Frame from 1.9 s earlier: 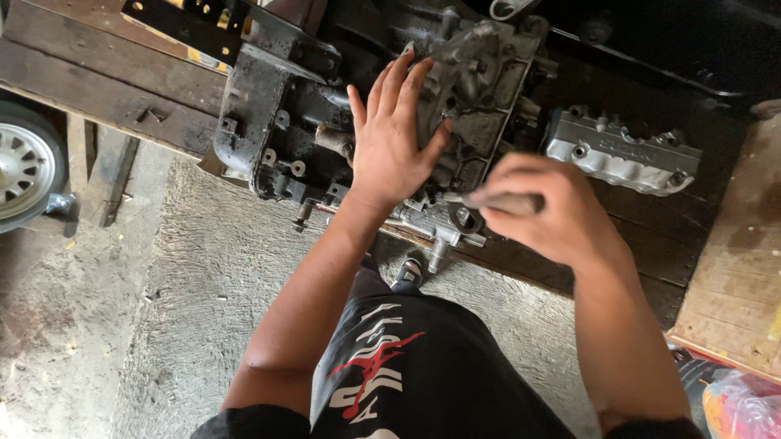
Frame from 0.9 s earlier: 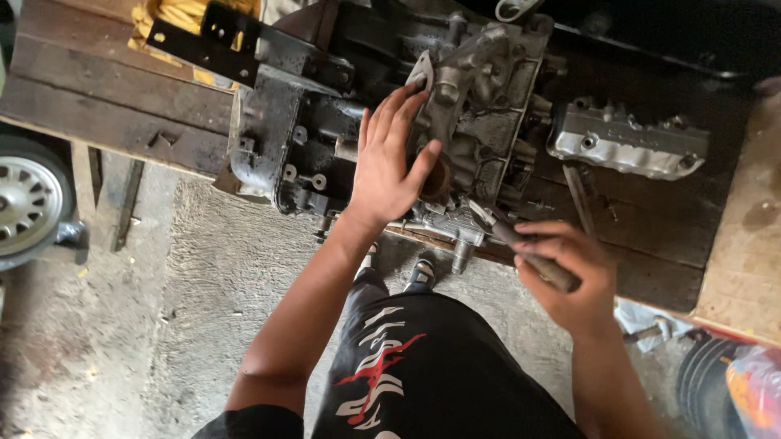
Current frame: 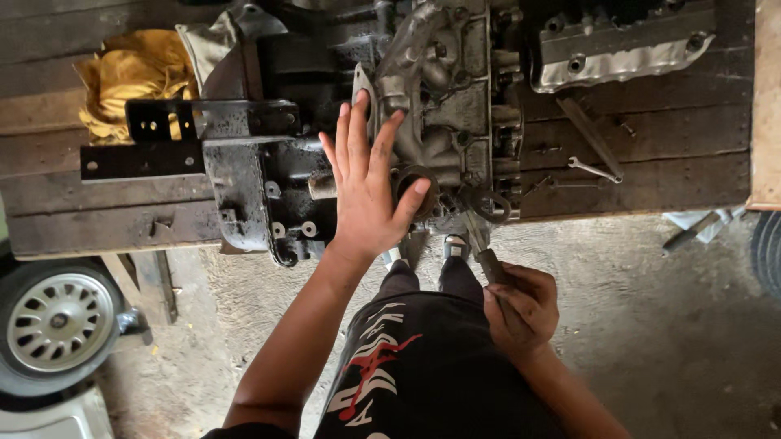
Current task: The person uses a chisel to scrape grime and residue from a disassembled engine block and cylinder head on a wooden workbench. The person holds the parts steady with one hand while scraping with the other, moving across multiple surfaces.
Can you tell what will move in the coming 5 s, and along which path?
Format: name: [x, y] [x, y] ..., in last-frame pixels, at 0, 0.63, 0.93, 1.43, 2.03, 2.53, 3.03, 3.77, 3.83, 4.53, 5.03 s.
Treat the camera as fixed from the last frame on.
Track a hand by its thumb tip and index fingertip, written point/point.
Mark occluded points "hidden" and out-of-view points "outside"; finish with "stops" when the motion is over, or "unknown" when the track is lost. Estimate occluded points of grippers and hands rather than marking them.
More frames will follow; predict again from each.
wooden-handled scraping tool: [495, 273] [498, 280] [503, 238] [520, 181] [502, 260] [478, 270] [512, 185] [468, 273] [470, 274] [517, 266] [490, 275]
right hand: [485, 287]/[496, 285] [477, 279]/[479, 270] [488, 241]/[487, 230] [522, 174]/[516, 169] [496, 269]/[499, 261] [467, 276]/[470, 263] [499, 181]/[498, 177] [459, 278]/[464, 272] [458, 283]/[460, 274] [507, 269]/[513, 261] [482, 277]/[485, 272]

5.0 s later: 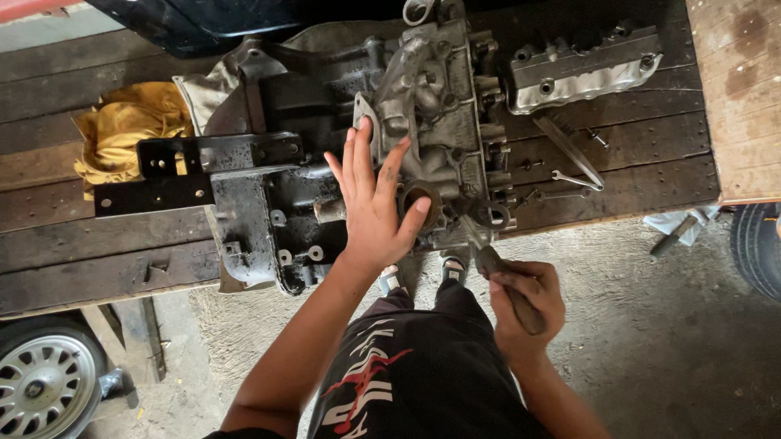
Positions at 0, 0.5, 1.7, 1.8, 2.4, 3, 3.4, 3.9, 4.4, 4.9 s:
wooden-handled scraping tool: [502, 274] [486, 276] [513, 266] [506, 265] [505, 293] [528, 267] [534, 272] [509, 281] [528, 276] [480, 296]
left hand: [429, 197]/[405, 142] [430, 198]/[406, 142] [422, 194]/[394, 135] [423, 194]/[395, 134] [420, 191]/[392, 132] [414, 188]/[387, 130] [408, 231]/[378, 177] [428, 239]/[374, 180] [397, 246]/[376, 184] [304, 308]/[291, 288]
right hand: [494, 278]/[497, 272] [478, 287]/[487, 273] [501, 267]/[500, 254] [495, 270]/[494, 256] [497, 296]/[498, 286] [519, 266]/[521, 260] [526, 274]/[531, 270] [507, 290]/[513, 283] [524, 280]/[531, 272] [477, 300]/[481, 296]

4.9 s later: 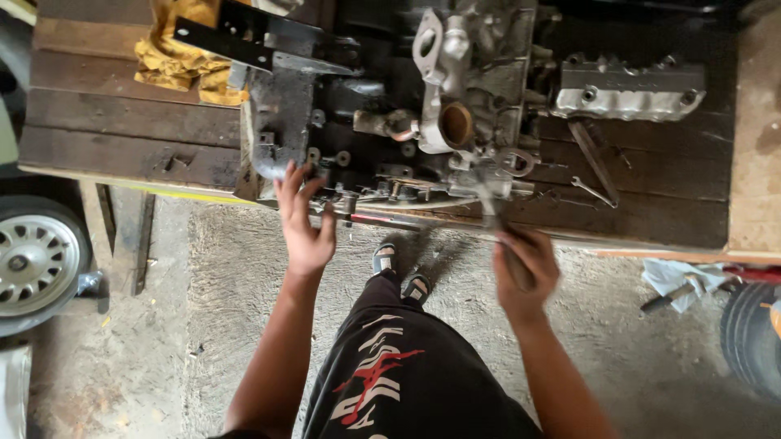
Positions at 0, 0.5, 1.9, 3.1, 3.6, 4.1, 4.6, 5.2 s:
wooden-handled scraping tool: [502, 237] [460, 232] [393, 171] [316, 196] [327, 198] [302, 203] [298, 210] [262, 225]
left hand: [330, 205]/[325, 179] [304, 220]/[293, 199] [268, 170]/[263, 149] [283, 192]/[268, 165] [258, 169]/[253, 150] [235, 144]/[232, 114] [222, 183]/[227, 160] [214, 180]/[220, 155]
right hand: [496, 242]/[504, 235] [457, 242]/[461, 231] [391, 185]/[396, 176] [316, 202]/[313, 191] [320, 208]/[319, 201] [300, 213]/[299, 203] [290, 219]/[289, 215] [258, 224]/[258, 221]

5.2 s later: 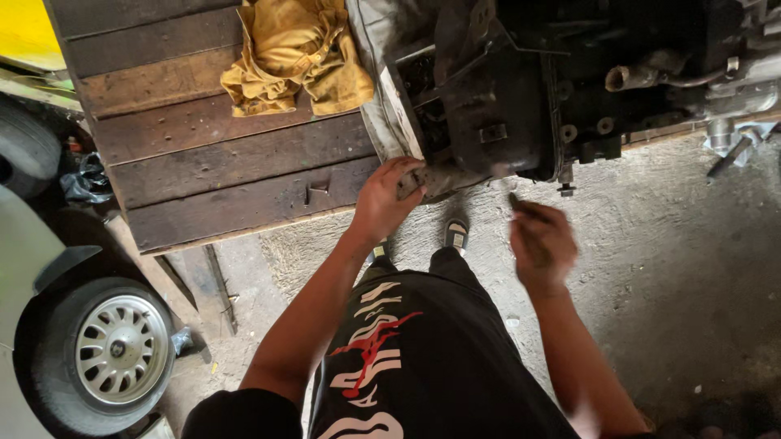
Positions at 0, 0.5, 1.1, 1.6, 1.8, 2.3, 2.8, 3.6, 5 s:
wooden-handled scraping tool: [522, 217] [555, 193] [560, 204] [554, 195] [556, 138] [520, 145] [495, 165] [525, 146] [564, 195]
left hand: [424, 191]/[422, 163] [414, 198]/[409, 174] [422, 196]/[416, 172] [425, 179]/[420, 149] [425, 179]/[417, 150] [420, 176]/[410, 148] [417, 174]/[407, 145] [426, 170]/[417, 139] [420, 181]/[409, 144]
right hand: [509, 218]/[519, 214] [539, 204]/[547, 196] [550, 207]/[557, 202] [542, 197]/[552, 189] [548, 146]/[555, 135] [514, 147]/[517, 138] [492, 172]/[496, 161] [524, 151]/[530, 140] [563, 212]/[572, 192]

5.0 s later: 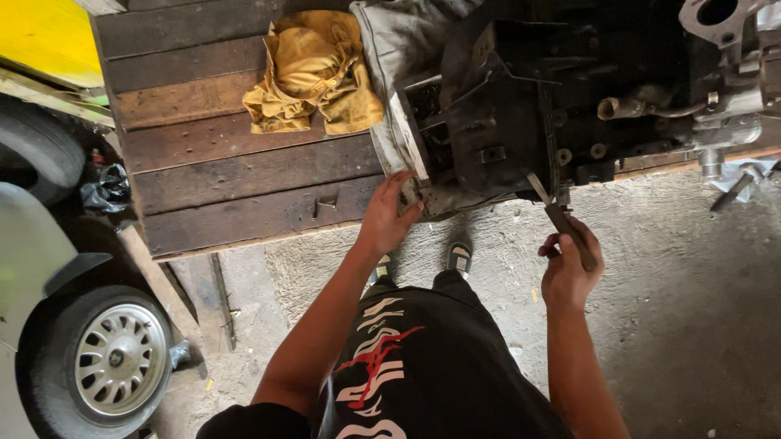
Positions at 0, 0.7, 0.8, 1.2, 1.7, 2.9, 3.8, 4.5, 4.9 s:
wooden-handled scraping tool: [561, 221] [518, 218] [510, 216] [505, 217] [517, 228] [522, 159] [490, 199] [510, 173] [498, 188]
left hand: [423, 205]/[413, 171] [418, 212]/[401, 166] [417, 212]/[399, 166] [415, 212]/[398, 166] [417, 210]/[399, 165] [411, 184]/[400, 150] [404, 181]/[392, 148] [404, 179]/[395, 147] [418, 163]/[411, 126]
right hand: [561, 237]/[569, 218] [513, 236]/[525, 214] [506, 235]/[517, 214] [505, 237]/[514, 217] [513, 244]/[522, 228] [518, 165]/[524, 156] [481, 207]/[484, 198] [503, 182]/[504, 169] [484, 199]/[485, 188]

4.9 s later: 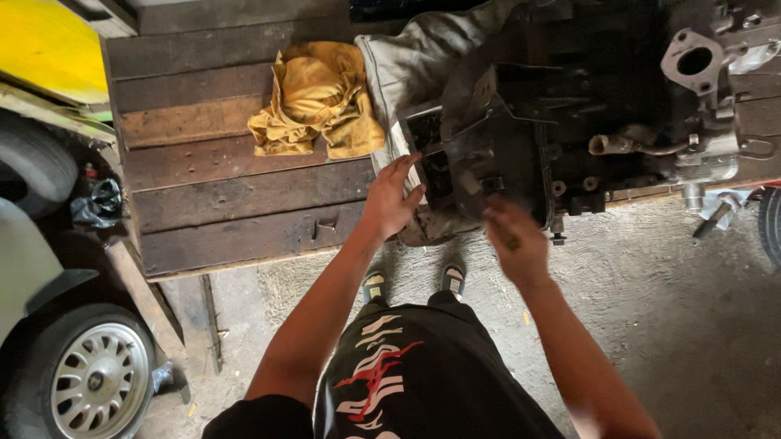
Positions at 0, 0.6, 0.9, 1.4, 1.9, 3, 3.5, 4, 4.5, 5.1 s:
wooden-handled scraping tool: [498, 217] [522, 187] [536, 191] [537, 176] [528, 176] [547, 227] [536, 236] [527, 233] [527, 213] [541, 229]
left hand: [422, 189]/[416, 153] [438, 187]/[441, 140] [438, 186]/[441, 139] [443, 183]/[445, 135] [444, 185]/[443, 134] [443, 186]/[441, 138] [446, 186]/[439, 134] [444, 186]/[437, 133] [446, 186]/[439, 135] [449, 184]/[442, 138]
right hand: [484, 226]/[486, 217] [516, 195]/[518, 189] [524, 192]/[530, 188] [525, 174]/[531, 164] [517, 170]/[524, 163] [536, 225]/[551, 229] [526, 239]/[532, 235] [512, 238]/[518, 236] [515, 220]/[524, 216] [529, 233]/[539, 225]

